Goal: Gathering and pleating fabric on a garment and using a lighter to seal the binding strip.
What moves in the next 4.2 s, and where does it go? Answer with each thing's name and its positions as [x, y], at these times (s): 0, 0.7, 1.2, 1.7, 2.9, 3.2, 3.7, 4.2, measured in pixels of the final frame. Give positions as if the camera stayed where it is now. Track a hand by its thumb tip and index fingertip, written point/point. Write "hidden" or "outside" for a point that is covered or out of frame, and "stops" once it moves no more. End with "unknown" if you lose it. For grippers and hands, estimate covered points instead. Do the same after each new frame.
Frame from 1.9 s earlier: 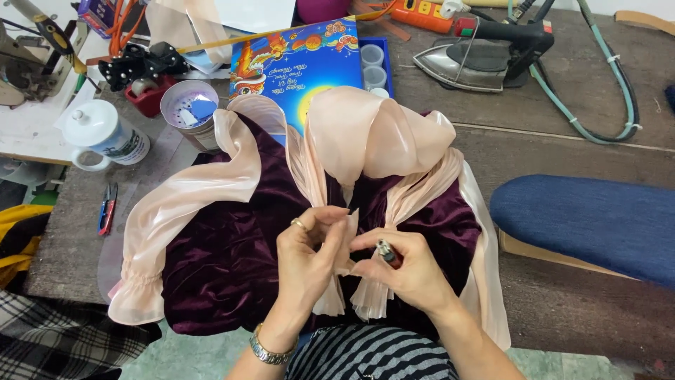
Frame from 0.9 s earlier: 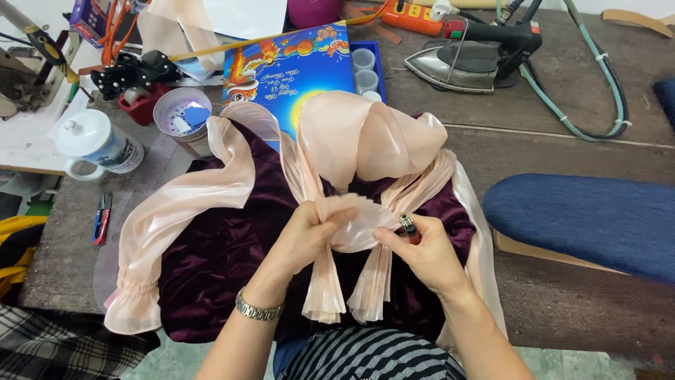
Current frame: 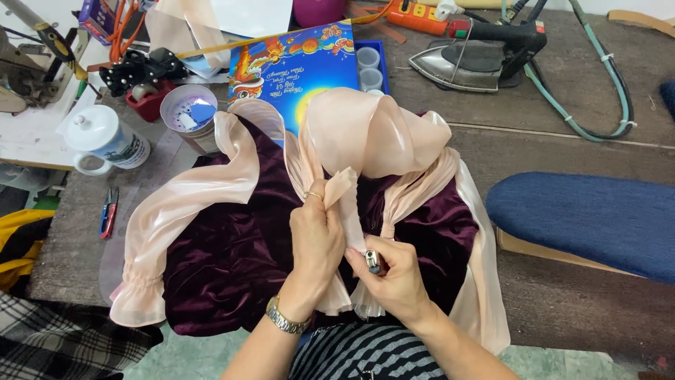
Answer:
red lighter: [373, 262] [401, 237] [384, 240] [399, 239] [382, 237] [382, 238] [384, 232] [386, 217]
left hand: [328, 194]/[337, 194] [331, 188]/[340, 198] [331, 189]/[340, 194] [334, 192]/[341, 196] [342, 197]/[344, 205] [343, 199]/[344, 206] [343, 202]/[344, 207] [343, 205]/[344, 212]
right hand: [347, 253]/[372, 274] [371, 240]/[369, 250] [373, 245]/[367, 246] [394, 217]/[389, 252] [367, 246]/[382, 250] [366, 250]/[388, 253] [367, 243]/[392, 244] [368, 227]/[395, 230]

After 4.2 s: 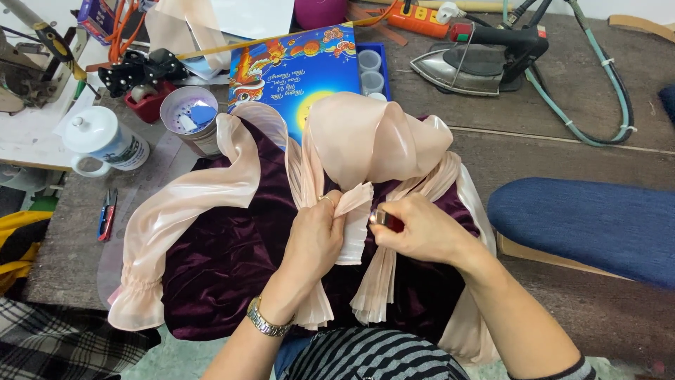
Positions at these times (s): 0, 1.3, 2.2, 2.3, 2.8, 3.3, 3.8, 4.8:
red lighter: [387, 221] [395, 234] [398, 217] [396, 211] [405, 215] [410, 217] [415, 214] [354, 278]
left hand: [344, 209]/[345, 215] [340, 206]/[343, 216] [344, 207]/[348, 216] [347, 209]/[350, 218] [341, 225]/[334, 222] [317, 191]/[323, 195] [337, 236]/[344, 226] [309, 189]/[323, 195]
right hand: [369, 231]/[396, 234] [380, 240]/[396, 251] [368, 217]/[369, 214] [363, 214]/[365, 206] [374, 219]/[378, 217] [379, 219]/[384, 218] [385, 216]/[388, 215] [329, 270]/[345, 280]

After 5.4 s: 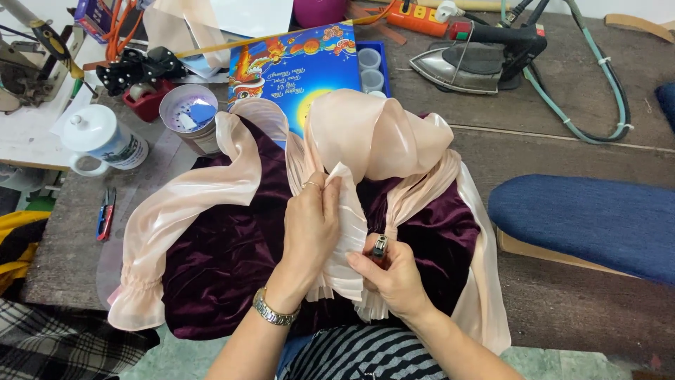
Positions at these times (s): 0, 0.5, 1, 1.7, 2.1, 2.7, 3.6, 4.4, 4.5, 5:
red lighter: [380, 249] [384, 249] [414, 227] [519, 279] [533, 273] stops
red and blue thread snips: [105, 214] [105, 214] [105, 214] [105, 214] [105, 214] [105, 214] hidden [400, 218] [412, 226] [451, 200]
purple velvet blouse with peach pleated ties: [326, 229] [326, 229] [327, 229] [343, 233] [331, 230] [307, 233] [221, 212] [309, 231] [319, 231] [337, 224]
left hand: [333, 182]/[328, 204] [338, 186]/[332, 204] [345, 190]/[338, 203] [369, 201]/[359, 217] [342, 203]/[331, 225] [252, 231]/[263, 231] [114, 220]/[122, 209] [325, 198]/[325, 209] [354, 197]/[354, 205] [375, 211]/[369, 215]
right hand: [349, 256]/[371, 267] [353, 254]/[369, 265] [385, 229]/[383, 230] [518, 280]/[514, 273] [530, 272]/[534, 264] [191, 233]/[191, 236] [116, 234]/[102, 212] [365, 220]/[364, 209] [374, 232]/[388, 216] [416, 199]/[433, 220]

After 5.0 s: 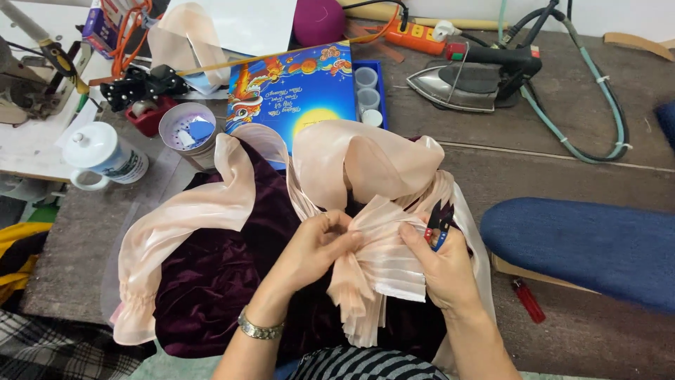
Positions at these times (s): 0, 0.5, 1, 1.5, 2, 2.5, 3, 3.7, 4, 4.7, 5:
red and blue thread snips: [437, 227] [440, 236] [438, 247] [452, 236] [416, 225] [453, 223] [373, 258] [361, 265] [352, 271] stops
left hand: [362, 235]/[356, 239] [344, 244]/[362, 241] [358, 261]/[351, 231] [348, 261]/[355, 258] [331, 267]/[349, 259] [337, 268]/[347, 251] [336, 265]/[345, 249] stops
right hand: [402, 224]/[419, 246] [408, 228]/[407, 232] [401, 241]/[403, 256] [416, 233]/[413, 240] [389, 228]/[389, 235] [424, 215]/[420, 211] [342, 263]/[346, 276] [367, 260]/[345, 273] [361, 264]/[372, 294] [359, 267]/[375, 297] [358, 266]/[378, 298]

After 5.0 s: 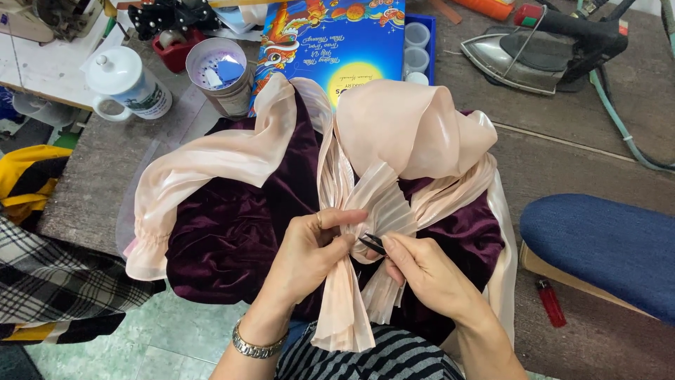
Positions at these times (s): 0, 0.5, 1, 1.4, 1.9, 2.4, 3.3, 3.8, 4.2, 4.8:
red and blue thread snips: [376, 245] [374, 245] [405, 256] [386, 239] [385, 243] [383, 243] [381, 244] [379, 245] [379, 244] [400, 254]
left hand: [355, 234]/[371, 215] [358, 234]/[370, 217] [359, 235]/[371, 218] [355, 231]/[369, 221] [357, 231]/[370, 217] [355, 232]/[370, 218] [358, 234]/[371, 222] [359, 238]/[365, 217] [358, 236]/[364, 224] [352, 232]/[353, 221]
right hand: [385, 238]/[401, 275] [385, 238]/[398, 276] [372, 249]/[367, 263] [395, 229]/[385, 264] [393, 231]/[383, 265] [392, 233]/[381, 265] [390, 234]/[389, 269] [386, 228]/[381, 268] [384, 229]/[375, 265] [403, 229]/[384, 271]

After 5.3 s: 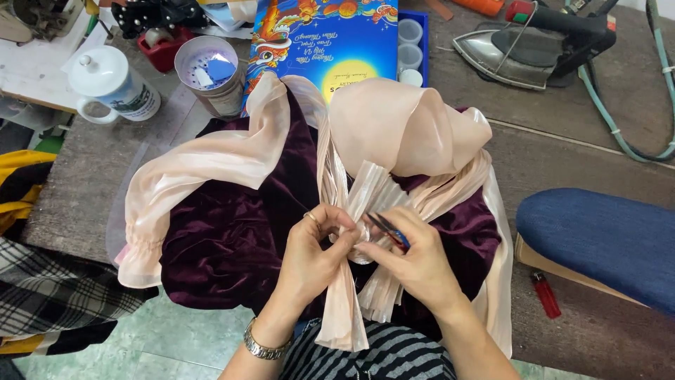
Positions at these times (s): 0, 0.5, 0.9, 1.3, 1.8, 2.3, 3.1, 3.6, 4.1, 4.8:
red and blue thread snips: [390, 232] [397, 235] [386, 234] [431, 211] [457, 215] [407, 239] [405, 227] [392, 228] [389, 220] [387, 220]
left hand: [360, 234]/[355, 226] [355, 237]/[357, 230] [358, 235]/[358, 228] [351, 229]/[350, 232] [350, 229]/[371, 229] [354, 234]/[376, 234] [364, 248]/[367, 241] [369, 251]/[362, 220] [322, 238]/[313, 233] [317, 250]/[313, 244]
right hand: [356, 245]/[363, 222] [369, 241]/[367, 239] [371, 234]/[369, 233] [409, 216]/[408, 224] [425, 214]/[426, 217] [381, 241]/[384, 236] [374, 234]/[379, 245] [372, 230]/[365, 235] [371, 226]/[366, 234] [367, 226]/[362, 241]

